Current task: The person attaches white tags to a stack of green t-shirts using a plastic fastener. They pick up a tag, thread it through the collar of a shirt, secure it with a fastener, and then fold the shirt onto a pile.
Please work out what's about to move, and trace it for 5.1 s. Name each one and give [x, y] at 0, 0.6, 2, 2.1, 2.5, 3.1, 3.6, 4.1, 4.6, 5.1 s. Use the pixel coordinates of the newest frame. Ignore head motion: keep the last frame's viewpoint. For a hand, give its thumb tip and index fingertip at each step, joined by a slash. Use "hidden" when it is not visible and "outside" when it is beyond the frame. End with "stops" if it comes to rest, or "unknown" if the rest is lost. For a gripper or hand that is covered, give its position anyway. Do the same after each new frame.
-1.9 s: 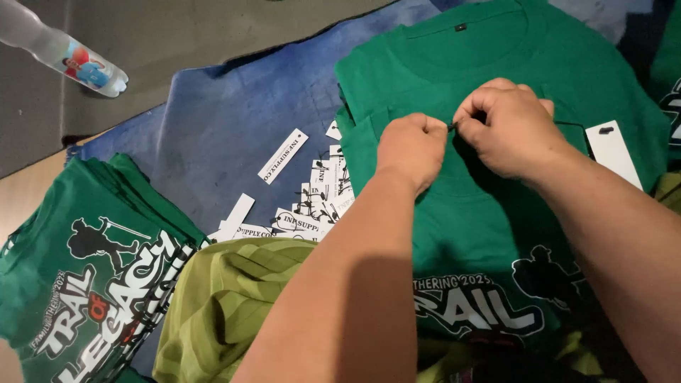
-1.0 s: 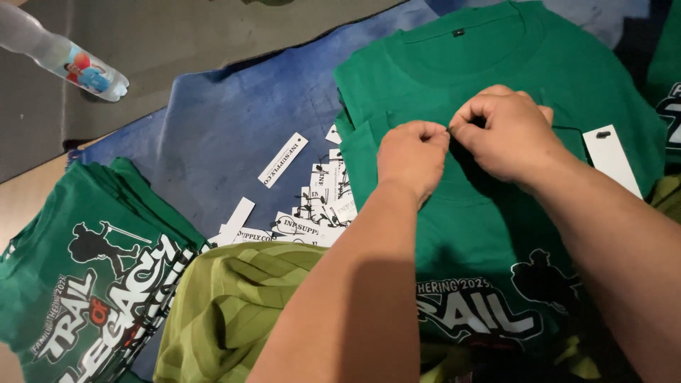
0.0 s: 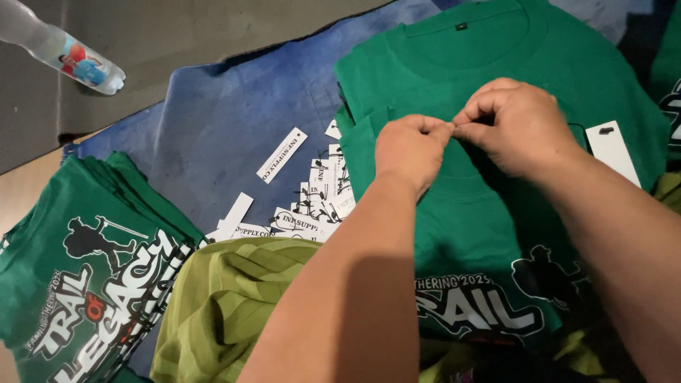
white hang tag with string: [613, 155] [615, 156] [528, 159] [530, 161] [504, 158] [468, 178] [482, 177] [458, 183] [451, 179] [453, 147]
left hand: [444, 130]/[444, 137] [439, 131]/[443, 139] [371, 174]/[384, 165] [354, 189]/[362, 176] [327, 183]/[339, 169] [344, 178]/[351, 176] [419, 227]/[413, 207] [426, 229]/[430, 220] [436, 222]/[436, 213] [416, 198]/[409, 187]
right hand: [462, 130]/[468, 130] [463, 132]/[462, 132] [519, 153]/[528, 121] [531, 158]/[534, 128] [515, 174]/[535, 169] [469, 176]/[489, 178] [485, 168]/[477, 174] [460, 166]/[451, 189] [459, 166]/[464, 178] [457, 136]/[467, 146]

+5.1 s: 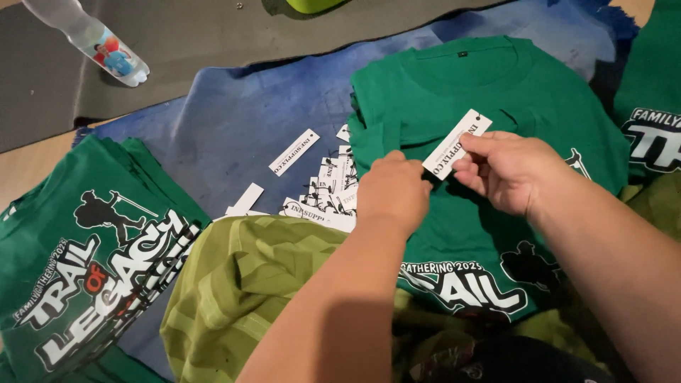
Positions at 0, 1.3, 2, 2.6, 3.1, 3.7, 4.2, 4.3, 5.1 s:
green printed t-shirt: [463, 218] [468, 209] [466, 201] [471, 205] [466, 214] [441, 216] [231, 222] [187, 235] outside
white hang tag with string: [456, 145] [26, 211] stops
left hand: [422, 185]/[416, 178] [403, 148]/[410, 116] [385, 125]/[392, 116] [401, 145]/[388, 129] [392, 180]/[395, 174] [374, 175]/[376, 167] [162, 195]/[153, 174] [119, 214]/[113, 193] outside
right hand: [460, 135]/[467, 145] [537, 146]/[507, 105] [544, 128]/[544, 101] [538, 138]/[551, 117] [535, 181]/[553, 178] [498, 170]/[484, 158] [276, 158]/[267, 127] [233, 168]/[222, 140] [53, 219]/[72, 175]

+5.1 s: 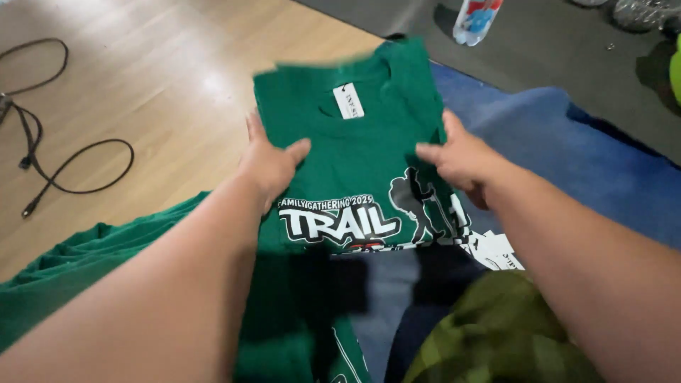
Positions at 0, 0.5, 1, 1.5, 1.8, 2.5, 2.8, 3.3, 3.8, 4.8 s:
green printed t-shirt: [356, 160] [345, 158] [355, 163] [371, 168] stops
white hang tag with string: hidden hidden hidden hidden hidden hidden hidden [598, 250] outside [672, 305]
left hand: [309, 143]/[254, 115] [309, 187]/[289, 149] [366, 221]/[363, 186] [564, 252]/[558, 234] [639, 292]/[622, 298] [628, 280]/[603, 286] [628, 277]/[608, 284] [642, 268]/[629, 243] outside outside
right hand: [407, 150]/[430, 117] [411, 183]/[422, 141] [479, 233]/[464, 217] [596, 329]/[585, 317] [603, 308]/[599, 300] [615, 301]/[600, 301] [608, 303]/[591, 301] [650, 279]/[644, 286] outside outside

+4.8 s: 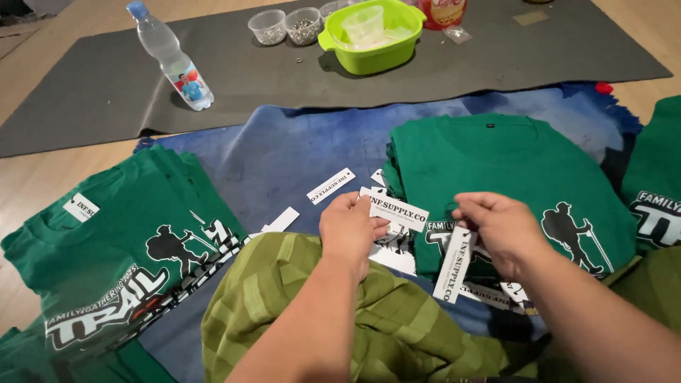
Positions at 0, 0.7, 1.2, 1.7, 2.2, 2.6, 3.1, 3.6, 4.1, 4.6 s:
green printed t-shirt: [505, 191] [505, 191] [505, 191] [505, 191] [505, 191] [505, 191] [505, 191] [497, 194] [497, 193] [501, 205]
white hang tag with string: [455, 264] [446, 253] [426, 258] [479, 260] [538, 263] [546, 265] [546, 268] [593, 240] [603, 279] [602, 298]
white hang tag with string: [396, 210] [400, 213] [383, 216] stops
white hang tag with string: hidden hidden [414, 236] [460, 245] [509, 289] stops
left hand: [361, 196]/[363, 197] [423, 219]/[398, 197] [426, 224]/[419, 220] [460, 257]/[447, 245] [478, 265]/[481, 250] [487, 263]/[491, 237] [478, 240]/[480, 238] [489, 261]/[485, 246] [513, 233]/[505, 231] [499, 257]/[493, 257]
right hand: [462, 204]/[457, 196] [460, 199]/[456, 189] [435, 205]/[436, 194] [522, 178]/[524, 167] [532, 194]/[531, 173] [526, 191]/[529, 201] [560, 176]/[559, 177] [622, 129]/[614, 135] [549, 193]/[546, 199] [534, 198]/[533, 206]

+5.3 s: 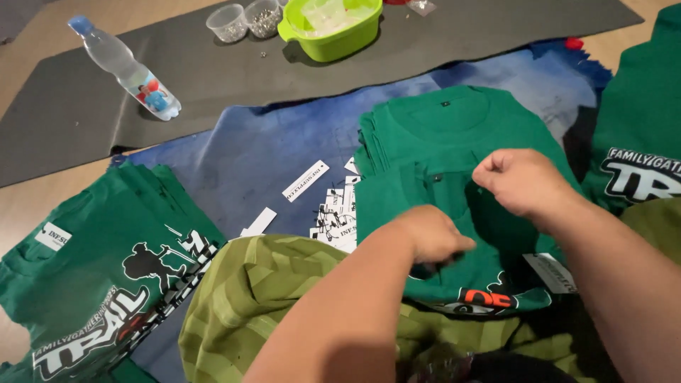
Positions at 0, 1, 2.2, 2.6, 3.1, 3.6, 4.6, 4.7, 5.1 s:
green printed t-shirt: [463, 236] [467, 234] [444, 229] [452, 233] stops
white hang tag with string: [550, 272] [551, 263] [533, 250] hidden hidden hidden hidden hidden hidden
left hand: [467, 247]/[453, 261] [416, 183]/[377, 165] [410, 171]/[412, 161] [416, 166]/[418, 162] [418, 166]/[419, 163] [420, 167]/[421, 167] [422, 162]/[423, 162] stops
right hand: [481, 179]/[483, 189] [492, 147]/[494, 152] [462, 143]/[461, 146] [448, 168]/[448, 168] [441, 159]/[439, 159] stops

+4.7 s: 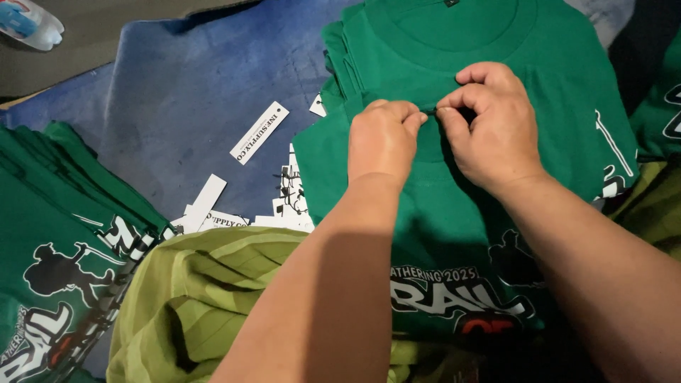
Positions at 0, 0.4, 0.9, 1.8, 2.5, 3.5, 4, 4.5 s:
left hand: [417, 118]/[416, 116] [418, 116]/[418, 114] [415, 124]/[415, 122] [417, 126]/[416, 126] [416, 124]/[412, 127] [405, 126]/[408, 123] [402, 130]/[406, 119] [407, 123]/[407, 124]
right hand: [447, 112]/[448, 112] [440, 113]/[441, 111] [450, 109]/[451, 109] [449, 114]/[450, 115] [445, 116]/[446, 116] [422, 126]/[418, 119] [428, 122]/[434, 122] [426, 111]/[430, 113]

